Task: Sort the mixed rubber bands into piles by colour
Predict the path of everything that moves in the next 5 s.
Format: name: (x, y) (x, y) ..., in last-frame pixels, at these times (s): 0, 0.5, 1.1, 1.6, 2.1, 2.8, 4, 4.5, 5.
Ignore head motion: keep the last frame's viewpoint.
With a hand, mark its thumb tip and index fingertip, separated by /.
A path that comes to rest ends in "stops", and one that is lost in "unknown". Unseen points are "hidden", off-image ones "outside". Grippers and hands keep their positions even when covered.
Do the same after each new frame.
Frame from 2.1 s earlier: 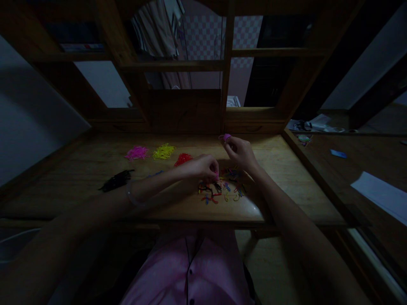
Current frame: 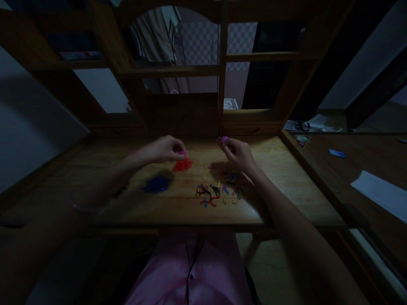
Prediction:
bunch of pink rubber bands: (184, 155) (134, 156) (137, 157) hidden hidden hidden hidden hidden hidden
small bunch of yellow rubber bands: hidden hidden hidden hidden hidden hidden hidden (207, 184) (180, 198)
left hand: (184, 159)/(184, 158) (134, 158)/(134, 154) (134, 165)/(142, 159) unknown
right hand: (224, 146)/(223, 149) (223, 149)/(223, 152) (223, 149)/(224, 153) (223, 149)/(224, 153) (223, 149)/(223, 152) (225, 146)/(223, 149) (230, 142)/(230, 147) (246, 153)/(244, 155) (248, 188)/(246, 184)

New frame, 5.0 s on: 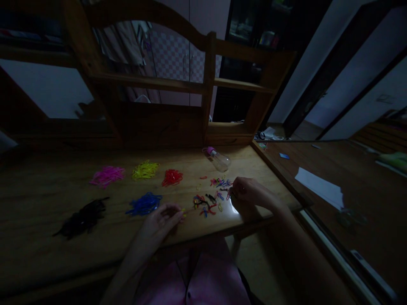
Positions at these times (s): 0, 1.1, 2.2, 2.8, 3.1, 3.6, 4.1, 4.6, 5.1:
small bunch of yellow rubber bands: (183, 213) hidden (171, 210) (175, 209) (175, 209) (176, 207) hidden hidden hidden
pinch of yellow rubber bands: (231, 190) (215, 169) (193, 178) (151, 165) (142, 165) hidden hidden hidden hidden
right hand: (238, 191)/(236, 189) (221, 175)/(217, 174) (204, 189)/(200, 184) (149, 164)/(153, 163) (137, 159)/(138, 157) (144, 156)/(141, 158) (191, 150)/(186, 153) (224, 207)/(219, 199) (218, 207)/(213, 207)

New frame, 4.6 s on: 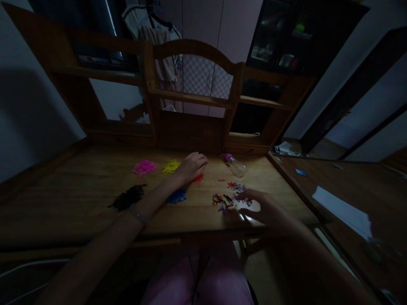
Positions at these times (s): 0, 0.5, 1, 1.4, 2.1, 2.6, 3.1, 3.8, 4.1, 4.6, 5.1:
bunch of red rubber bands: hidden (228, 202) (218, 197) (218, 197) (223, 186) (224, 188) (197, 172) hidden hidden hidden hidden
left hand: (206, 164)/(209, 164) (198, 160)/(202, 159) (197, 160)/(200, 159) (197, 160)/(200, 160) (195, 159)/(198, 160) (195, 159)/(198, 160) (188, 155)/(191, 155) stops
right hand: (243, 206)/(238, 199) (235, 208)/(230, 207) (223, 196)/(219, 194) (223, 198)/(219, 195) (224, 188)/(223, 188) (224, 184)/(224, 183) (198, 170)/(198, 171) (213, 175)/(209, 173) (214, 169)/(211, 169) (230, 183)/(227, 181) (229, 180)/(228, 180)

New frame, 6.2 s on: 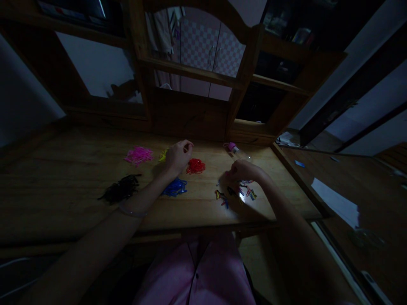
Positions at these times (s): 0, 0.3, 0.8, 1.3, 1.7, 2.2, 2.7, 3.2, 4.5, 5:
bunch of black rubber bands: (231, 191) (231, 191) (231, 191) (229, 188) (236, 189) (234, 189) (230, 179) (216, 172) (199, 180) hidden
right hand: (231, 176)/(233, 177) (218, 170)/(218, 169) (229, 183)/(229, 176) (231, 188)/(230, 187) (240, 193)/(237, 192) (237, 194)/(235, 195) (230, 180)/(229, 179) (218, 170)/(216, 169) (206, 184)/(201, 186) unknown

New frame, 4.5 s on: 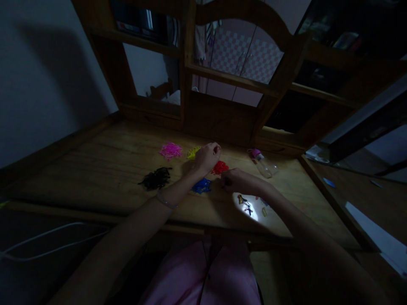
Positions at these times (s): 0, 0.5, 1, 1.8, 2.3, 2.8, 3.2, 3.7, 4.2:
few yellow rubber bands: hidden hidden hidden hidden hidden hidden (261, 188) (256, 181) (249, 188)

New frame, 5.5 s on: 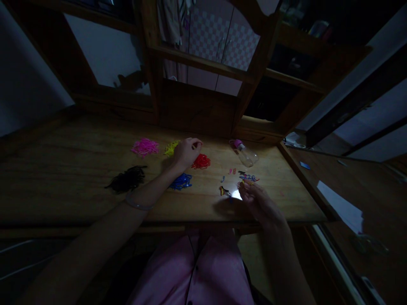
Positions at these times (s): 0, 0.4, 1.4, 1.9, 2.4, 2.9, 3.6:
few yellow rubber bands: (242, 184) (228, 177) (178, 140) hidden hidden hidden hidden
left hand: (200, 144)/(203, 145) (198, 142)/(201, 143) (219, 169)/(213, 169) (209, 151)/(210, 154) (170, 124)/(177, 125) (178, 126)/(184, 129) (182, 128)/(188, 131)
right hand: (245, 185)/(244, 182) (229, 179)/(229, 175) (180, 137)/(176, 136) (210, 133)/(207, 131) (194, 150)/(190, 149) (209, 147)/(199, 149) (233, 149)/(224, 151)

